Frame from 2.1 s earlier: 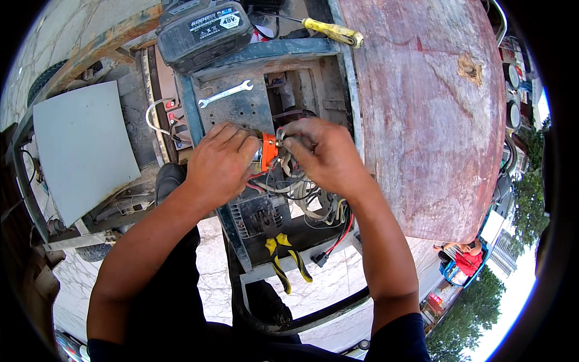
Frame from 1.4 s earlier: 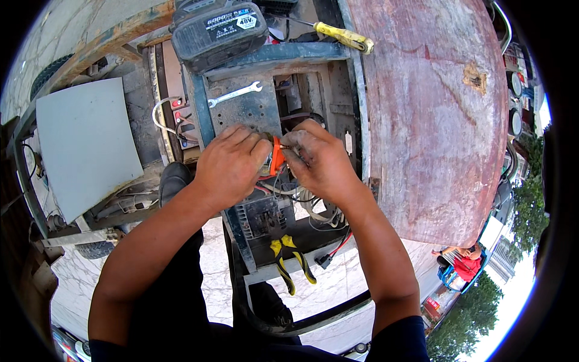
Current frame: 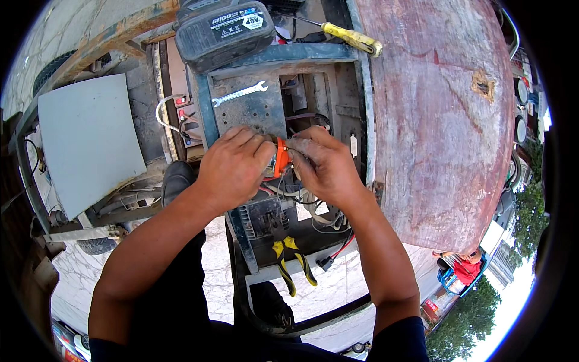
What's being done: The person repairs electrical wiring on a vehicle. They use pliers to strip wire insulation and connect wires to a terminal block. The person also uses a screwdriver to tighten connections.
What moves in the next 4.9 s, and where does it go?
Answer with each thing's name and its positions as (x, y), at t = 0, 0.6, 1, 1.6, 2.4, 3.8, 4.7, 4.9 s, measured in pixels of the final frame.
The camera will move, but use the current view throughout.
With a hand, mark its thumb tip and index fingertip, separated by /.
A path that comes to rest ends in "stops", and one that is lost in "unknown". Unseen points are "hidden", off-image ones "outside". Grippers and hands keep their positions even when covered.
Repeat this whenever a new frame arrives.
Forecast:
small metal nut: hidden hidden hidden hidden hidden hidden (299, 146) (324, 117)
right hand: (293, 156)/(290, 144) (292, 157)/(290, 139) (291, 154)/(290, 142) (292, 155)/(290, 144) (291, 156)/(291, 145) (290, 159)/(289, 140) (302, 152)/(304, 142) (320, 120)/(325, 115)

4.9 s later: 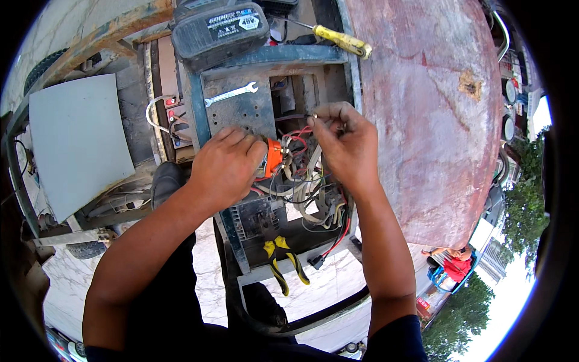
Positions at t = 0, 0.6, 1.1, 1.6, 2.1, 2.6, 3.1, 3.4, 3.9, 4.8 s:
small metal nut: (315, 117) (304, 80) (295, 52) stops
thin blue wire: hidden hidden hidden (358, 188) (360, 185) (323, 168) (292, 147) (291, 145) (294, 140) (295, 149)
left hand: (248, 173)/(254, 153) (256, 170)/(259, 152) (253, 168)/(256, 154) (248, 173)/(255, 151) (241, 170)/(251, 147) (245, 169)/(254, 148) (247, 169)/(255, 148) (247, 168)/(255, 148) (243, 168)/(253, 147) (240, 165)/(275, 140)
right hand: (310, 120)/(315, 115) (306, 62)/(304, 52) (325, 97)/(320, 83) (352, 187)/(351, 168) (349, 194)/(346, 181) (328, 177)/(326, 157) (304, 153)/(302, 145) (301, 151)/(300, 142) (295, 144)/(295, 138) (290, 136)/(286, 129)

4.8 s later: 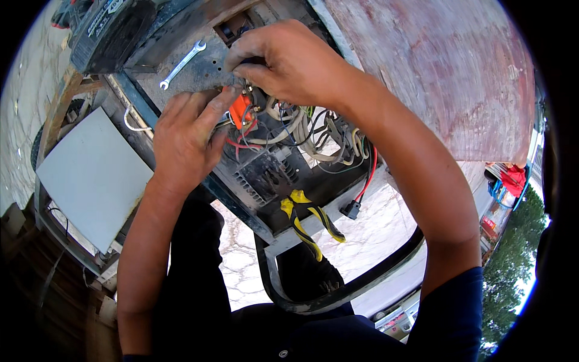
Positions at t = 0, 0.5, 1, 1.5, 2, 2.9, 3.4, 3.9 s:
thin blue wire: (247, 83) (247, 75) (247, 68) (247, 61) (239, 68) (239, 68) (239, 68) hidden
right hand: (244, 73)/(238, 68) (240, 64)/(235, 60) (243, 69)/(238, 63) (246, 71)/(243, 64) outside (248, 90)/(248, 85) (238, 97)/(236, 92) (242, 95)/(237, 76)

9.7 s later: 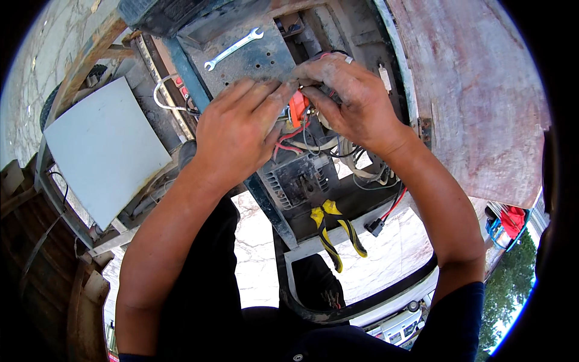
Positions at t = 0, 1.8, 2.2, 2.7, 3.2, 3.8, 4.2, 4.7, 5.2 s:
right hand: (310, 91)/(301, 73) (312, 93)/(303, 73) (313, 97)/(299, 75) (312, 94)/(299, 72) (311, 95)/(301, 73) (316, 91)/(309, 66) (314, 96)/(308, 76) (313, 95)/(308, 83) (312, 95)/(307, 83)

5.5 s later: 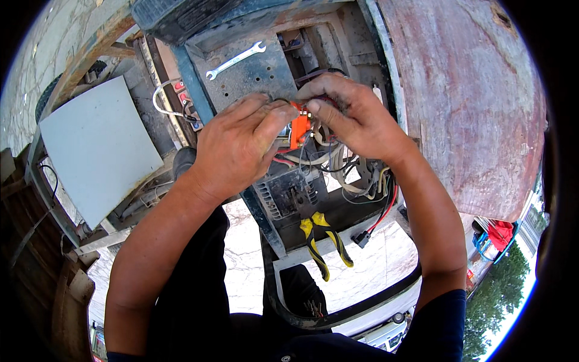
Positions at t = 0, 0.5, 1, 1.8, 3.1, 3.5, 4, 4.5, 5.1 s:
left hand: (270, 143)/(290, 109) (268, 142)/(286, 108) (270, 143)/(289, 111) (281, 142)/(287, 122) (276, 146)/(278, 126) (276, 145)/(279, 124) (274, 147)/(278, 127) (275, 149)/(282, 128) (267, 142)/(274, 123)
right hand: (309, 116)/(303, 101) (315, 115)/(319, 104) (312, 118)/(309, 105) stops

